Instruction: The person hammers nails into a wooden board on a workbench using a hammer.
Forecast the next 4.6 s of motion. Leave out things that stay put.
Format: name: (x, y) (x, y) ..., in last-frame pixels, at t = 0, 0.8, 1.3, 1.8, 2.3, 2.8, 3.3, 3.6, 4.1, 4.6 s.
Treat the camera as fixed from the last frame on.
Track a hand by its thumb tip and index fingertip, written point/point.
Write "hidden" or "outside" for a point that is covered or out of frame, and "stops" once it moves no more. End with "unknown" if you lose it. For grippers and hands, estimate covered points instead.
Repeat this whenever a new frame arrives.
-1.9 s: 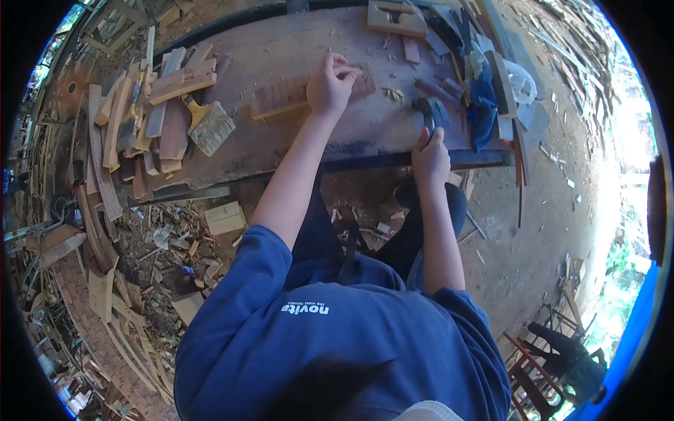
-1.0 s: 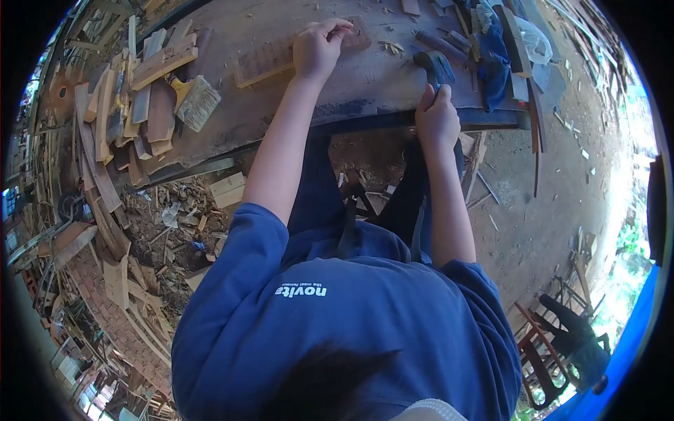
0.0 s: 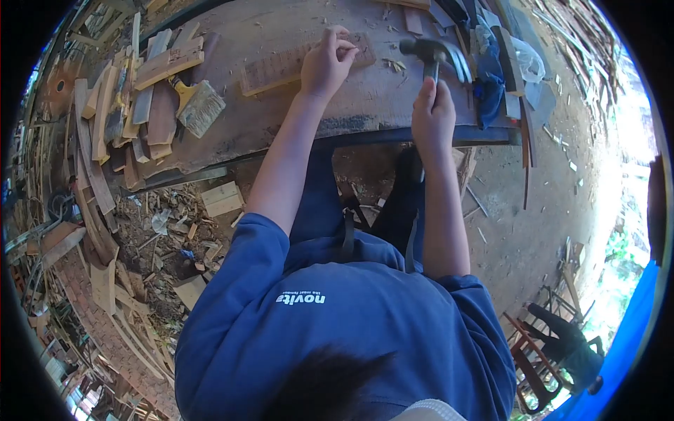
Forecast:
claw hammer: (432, 69) (368, 34) (376, 39) (372, 46) (373, 40) (372, 43) (367, 49) (406, 79) (451, 206) (474, 178)
left hand: (356, 49)/(344, 33) (351, 49)/(334, 33) (349, 50)/(340, 34) (350, 52)/(345, 49) (349, 52)/(344, 52) (354, 58)/(347, 53) (356, 64)/(349, 55) (350, 75)/(342, 73) (359, 178)/(353, 177) (377, 161)/(372, 162)
right hand: (425, 80)/(422, 93) (363, 51)/(374, 63) (375, 51)/(386, 65) (369, 59)/(381, 70) (368, 56)/(382, 66) (371, 57)/(383, 66) (366, 61)/(381, 69) (404, 93)/(404, 110) (432, 204)/(438, 210) (452, 179)/(458, 181)

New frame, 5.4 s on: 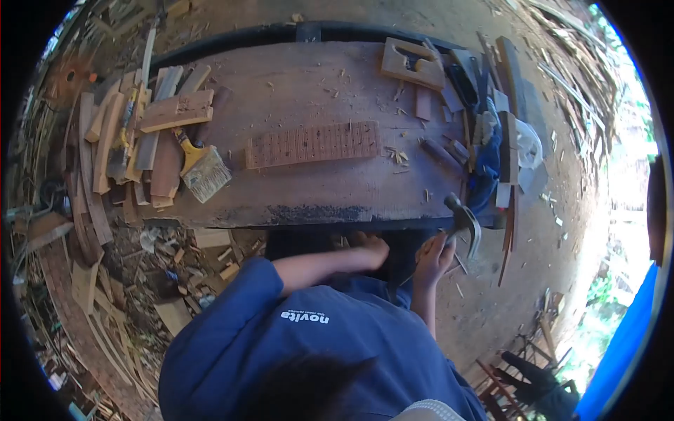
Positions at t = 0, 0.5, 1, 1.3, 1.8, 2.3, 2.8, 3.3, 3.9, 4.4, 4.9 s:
claw hammer: (454, 232) (447, 217) (447, 218) (447, 216) (447, 216) (448, 216) (448, 213) (401, 144) (391, 134) (381, 139) (395, 152)
small thin nail: hidden hidden (353, 124) (349, 117) (350, 120) (355, 124) (358, 128) (357, 129) (354, 126) (327, 92) (332, 94)
left hand: (385, 253)/(383, 245) (345, 134)/(335, 130) (359, 123)/(352, 124) (354, 116)/(348, 114) (358, 121)/(348, 120) (357, 121)/(353, 121) (359, 129)/(356, 126) (358, 129)/(350, 114) (354, 129)/(343, 118) (317, 108)/(322, 94) (326, 111)/(330, 99)
right hand: (442, 233)/(438, 238) (440, 223)/(441, 232) (442, 224)/(441, 231) (441, 223)/(441, 227) (442, 223)/(440, 228) (443, 222)/(443, 227) (443, 221)/(439, 230) (398, 155)/(402, 162) (383, 147)/(391, 148) (380, 147)/(389, 150) (393, 167)/(394, 173)

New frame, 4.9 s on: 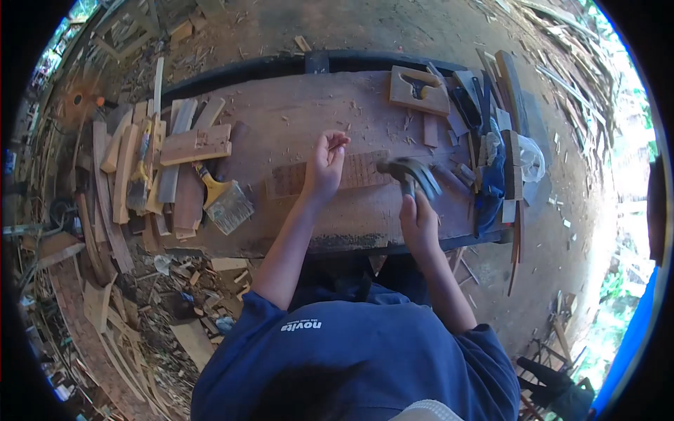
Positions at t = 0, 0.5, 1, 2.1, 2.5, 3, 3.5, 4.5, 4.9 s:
claw hammer: (408, 183) (452, 214) (446, 213) (433, 180) (406, 168) (409, 167) (411, 168) (405, 163) (403, 163)
small thin nail: (347, 129) hidden hidden (384, 155) (381, 155) (379, 154) (382, 156) (377, 153) (376, 153)
left hand: (341, 146)/(345, 135) (421, 85)/(414, 78) (415, 107)/(410, 103) (380, 158)/(380, 153) (377, 158)/(377, 152) (374, 152)/(377, 148) (373, 157)/(380, 153) (376, 158)/(372, 153) (377, 157)/(372, 153)
right hand: (406, 198)/(407, 202) (454, 218)/(439, 225) (446, 216)/(434, 227) (428, 191)/(424, 201) (400, 179)/(407, 180) (404, 176)/(412, 182) (404, 181)/(411, 183) (399, 175)/(405, 178) (401, 173)/(407, 177)

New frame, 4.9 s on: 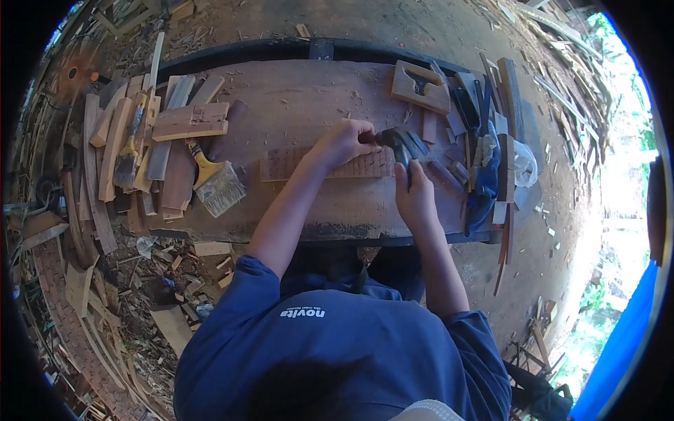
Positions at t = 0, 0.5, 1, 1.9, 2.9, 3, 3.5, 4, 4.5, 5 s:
claw hammer: (403, 155) (408, 154) (406, 152) (439, 187) (432, 181) (432, 182) (430, 182) (415, 172) (397, 163) (393, 163)
left hand: (377, 147)/(372, 143) (376, 146)/(364, 134) (375, 147)/(363, 132) (424, 88)/(420, 83) (372, 151)/(369, 144) (372, 148)/(371, 139) (373, 152)/(371, 144) (370, 153)/(364, 144) stops
right hand: (401, 164)/(407, 170) (401, 164)/(407, 166) (399, 165)/(406, 166) (436, 194)/(428, 201) (426, 189)/(419, 198) (426, 188)/(420, 199) (424, 189)/(419, 200) (412, 184)/(411, 189) (394, 176)/(400, 182) (390, 177)/(398, 181)

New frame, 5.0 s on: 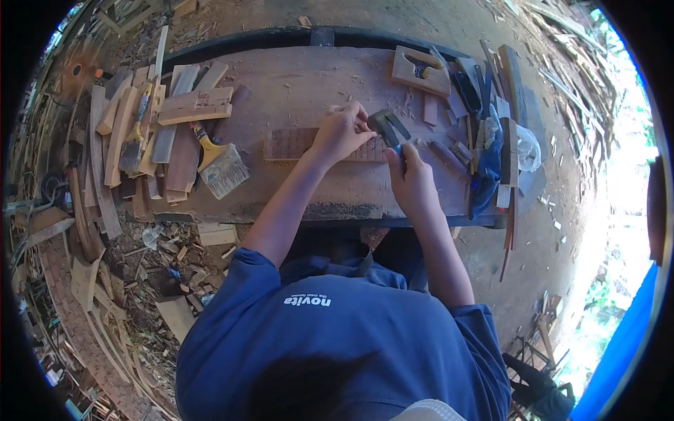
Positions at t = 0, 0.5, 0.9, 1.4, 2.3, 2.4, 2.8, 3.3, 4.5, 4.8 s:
claw hammer: (393, 139) (394, 141) (392, 137) (400, 134) (393, 139) (395, 134) (403, 141) (442, 160) stops
small thin nail: (370, 129) (368, 128) (364, 121) (359, 111) (348, 97) (348, 97) (349, 97) hidden (416, 66) (390, 107)
left hand: (372, 132)/(363, 121) (370, 133)/(362, 121) (370, 134)/(363, 122) (359, 114)/(355, 111) (346, 120)/(352, 108) (345, 120)/(351, 108) (348, 119)/(352, 111) (389, 88)/(389, 87) (416, 62)/(412, 58) (391, 113)/(393, 110)
right hand: (389, 152)/(399, 158) (389, 154)/(399, 159) (391, 150)/(402, 154) (395, 151)/(405, 154) (392, 152)/(401, 145) (393, 152)/(402, 145) (398, 159)/(405, 158) (440, 166)/(429, 176) (435, 166)/(422, 174) (435, 166)/(421, 173)

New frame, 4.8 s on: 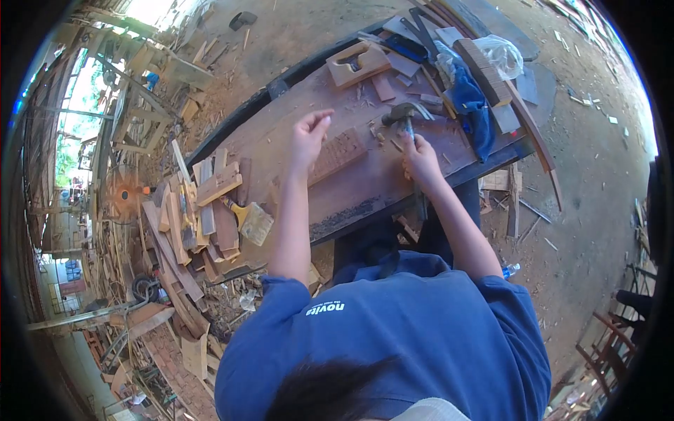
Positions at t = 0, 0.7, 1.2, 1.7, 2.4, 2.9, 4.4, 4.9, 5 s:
claw hammer: (409, 126) (408, 127) (409, 126) (409, 128) (403, 132) (367, 154) (359, 149) (358, 147) (358, 153)
small thin nail: (326, 114) (341, 134) (351, 149) (350, 148) (348, 153) stops
left hand: (329, 118)/(331, 114) (342, 151)/(336, 146) (351, 150)/(344, 145) (352, 148)/(342, 148) (352, 153)/(339, 162) stops
right hand: (404, 134)/(401, 147) (404, 135)/(402, 146) (405, 135)/(402, 144) (405, 135)/(402, 143) (399, 143)/(400, 154) (364, 167)/(378, 165) (358, 165)/(370, 160) stops

